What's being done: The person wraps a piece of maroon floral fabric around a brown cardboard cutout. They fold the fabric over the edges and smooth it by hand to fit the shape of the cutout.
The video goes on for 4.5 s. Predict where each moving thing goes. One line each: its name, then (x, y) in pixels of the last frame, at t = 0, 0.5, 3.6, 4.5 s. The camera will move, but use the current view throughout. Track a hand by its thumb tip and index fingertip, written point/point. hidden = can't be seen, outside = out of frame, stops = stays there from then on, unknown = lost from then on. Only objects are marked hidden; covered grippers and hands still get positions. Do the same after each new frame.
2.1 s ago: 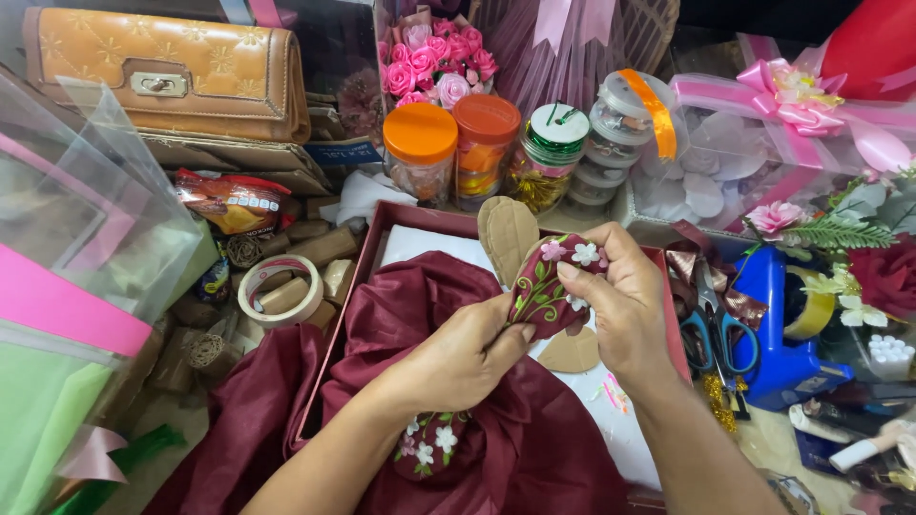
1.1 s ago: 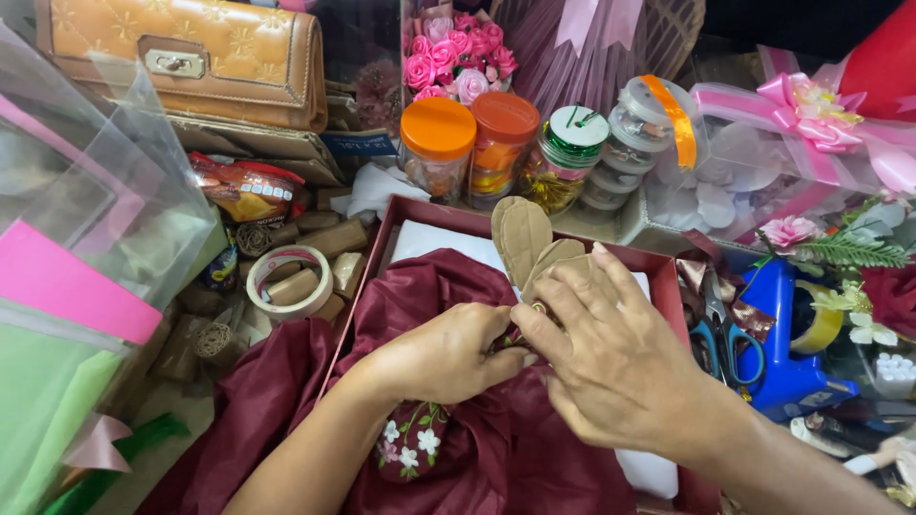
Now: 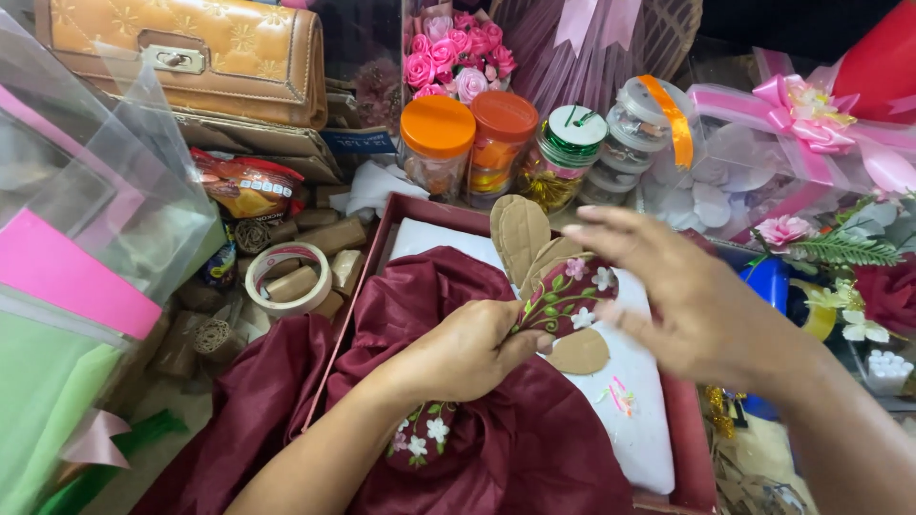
maroon floral embroidered fabric: (564, 298) (538, 345) (593, 288) (548, 361)
left hand: (550, 339)/(509, 352) (544, 361)/(510, 372) (564, 326)/(558, 351) (553, 367)/(532, 375)
right hand: (599, 307)/(566, 231) (521, 309)/(574, 313) (818, 391)/(768, 339) (534, 312)/(576, 319)

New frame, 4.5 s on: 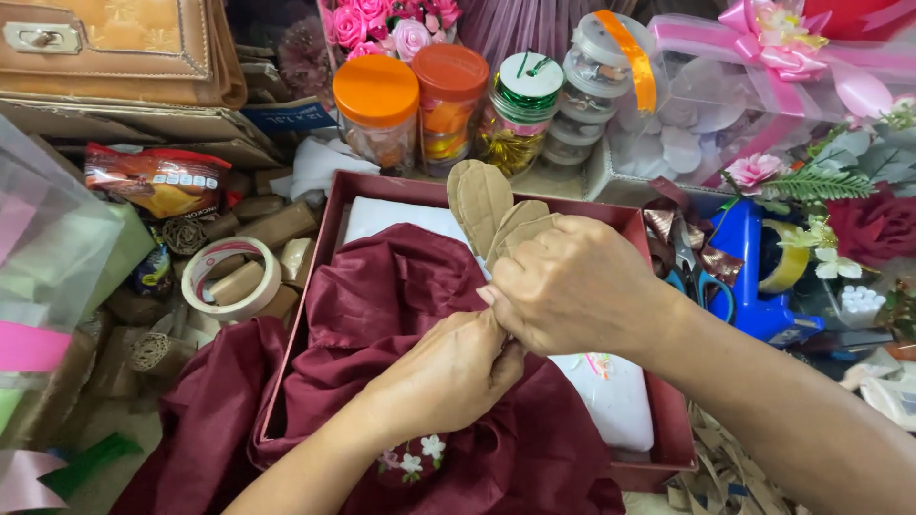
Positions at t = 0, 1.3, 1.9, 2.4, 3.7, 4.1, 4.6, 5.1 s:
maroon floral embroidered fabric: (508, 340) (514, 327) (535, 253) (543, 272) (547, 294) (546, 297) (524, 275) (520, 274)
left hand: (514, 345)/(494, 356) (529, 333)/(513, 348) (512, 309)/(514, 325) (509, 322)/(515, 304) (533, 339)/(531, 346) (539, 346)/(514, 375) (517, 321)/(499, 345) (515, 319)/(498, 343)
right hand: (488, 290)/(533, 293) (494, 274)/(535, 275) (537, 269)/(519, 272) (554, 291)/(527, 274) (555, 300)/(532, 295) (556, 303)/(541, 295) (609, 350)/(613, 352) (613, 355)/(616, 360)

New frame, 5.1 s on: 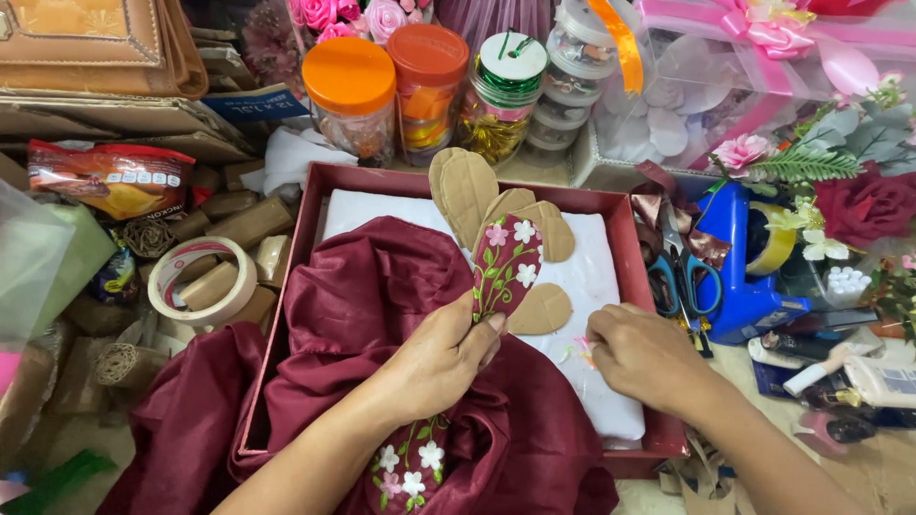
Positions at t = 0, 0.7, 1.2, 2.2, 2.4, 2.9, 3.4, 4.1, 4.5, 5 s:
maroon floral embroidered fabric: (504, 267) (506, 272) (508, 269) (518, 279) stops
pink rubber band: hidden (586, 339) (578, 337) (529, 340) (524, 339) (523, 341) (522, 343) (541, 323) (558, 317) (620, 311)
left hand: (500, 315)/(482, 341) (505, 318)/(498, 349) (506, 314)/(497, 346) (514, 327)/(513, 343) (516, 329)/(515, 339) (515, 334)/(521, 322) (509, 332)/(518, 318) (513, 331)/(518, 318) (514, 328)/(518, 327) (516, 330)/(509, 341)
right hand: (601, 344)/(604, 349) (602, 342)/(599, 345) (596, 336)/(582, 321) (535, 352)/(541, 354) (530, 348)/(540, 348) (530, 349)/(540, 345) (526, 344)/(526, 347) (564, 314)/(552, 306) (608, 303)/(608, 302) (606, 342)/(607, 260)

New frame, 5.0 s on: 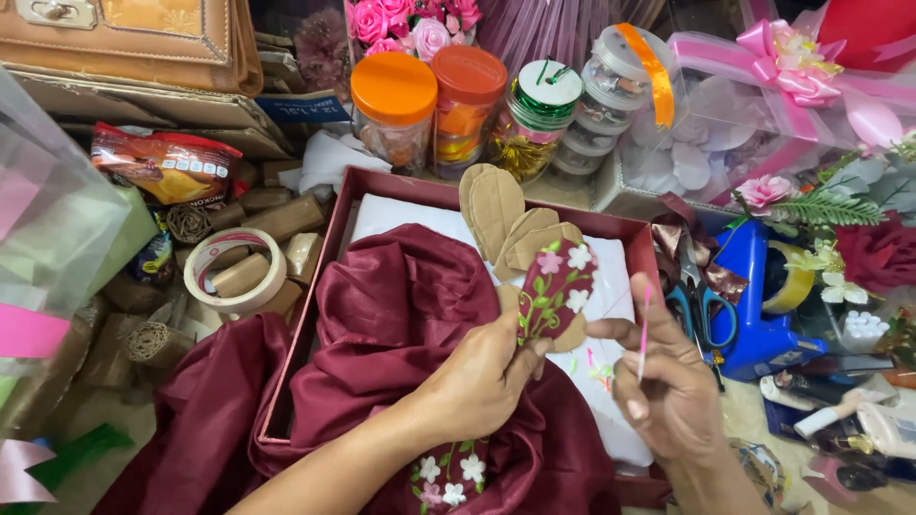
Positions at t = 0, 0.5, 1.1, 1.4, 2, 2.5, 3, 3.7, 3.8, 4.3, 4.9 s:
maroon floral embroidered fabric: (554, 292) (585, 341) (583, 334) (585, 338) (581, 326) (546, 282) (553, 290) (540, 276) (528, 268) (592, 336) (559, 331)
pink rubber band: (644, 332) (614, 332) (604, 322) (605, 327) (570, 337) (531, 357) (536, 361) (543, 367) (545, 366) (566, 347) (594, 321)
left hand: (544, 340)/(536, 351) (556, 382)/(557, 378) (549, 381)/(540, 379) (560, 380)/(548, 379) (537, 366)/(539, 366) (518, 341)/(527, 341) (546, 321)/(523, 357) (510, 300)/(499, 342) (504, 288)/(499, 333) (555, 345)/(581, 328) (555, 338)/(528, 340)
right hand: (628, 362)/(634, 281) (609, 370)/(593, 293) (592, 341)/(595, 303) (595, 343)/(588, 306) (558, 353)/(609, 261) (534, 399)/(540, 367) (552, 367)/(538, 344) (555, 410)/(559, 414) (570, 417)/(578, 432) (639, 338)/(618, 333) (598, 339)/(565, 316)

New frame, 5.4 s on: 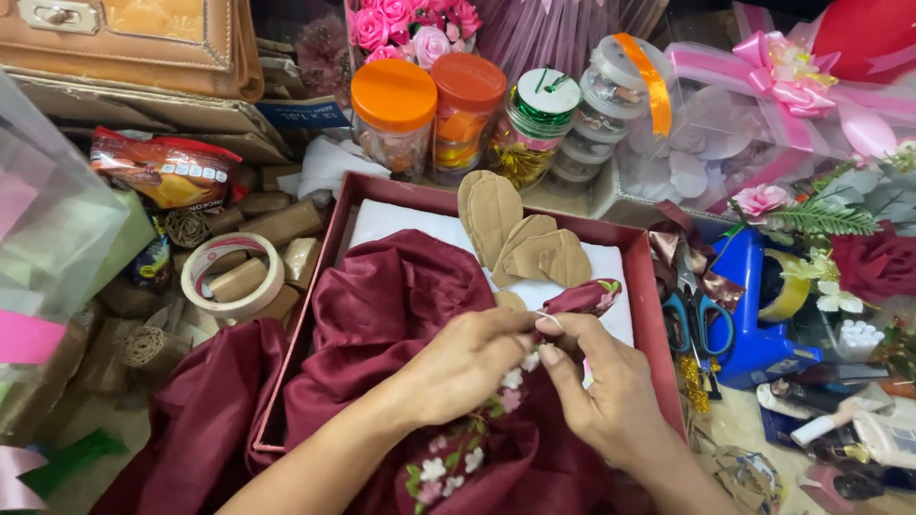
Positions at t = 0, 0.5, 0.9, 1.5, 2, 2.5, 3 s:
maroon floral embroidered fabric: (561, 308) (553, 317) (520, 298) (528, 300) (572, 370) (567, 357) (539, 323)
pink rubber band: (563, 351) (531, 372) (505, 389) (529, 401) (566, 381) (601, 361) hidden
left hand: (526, 338)/(556, 326) (539, 322)/(503, 356) (508, 289)/(479, 334) (511, 293)/(495, 335) (555, 376)/(556, 343) (554, 351)/(544, 330) (516, 334)/(508, 322)
right hand: (548, 352)/(544, 325) (520, 368)/(513, 367) (522, 421)/(511, 403) (535, 463)/(543, 454) (654, 359)/(609, 350) (618, 370)/(578, 347) (482, 444)/(515, 357)

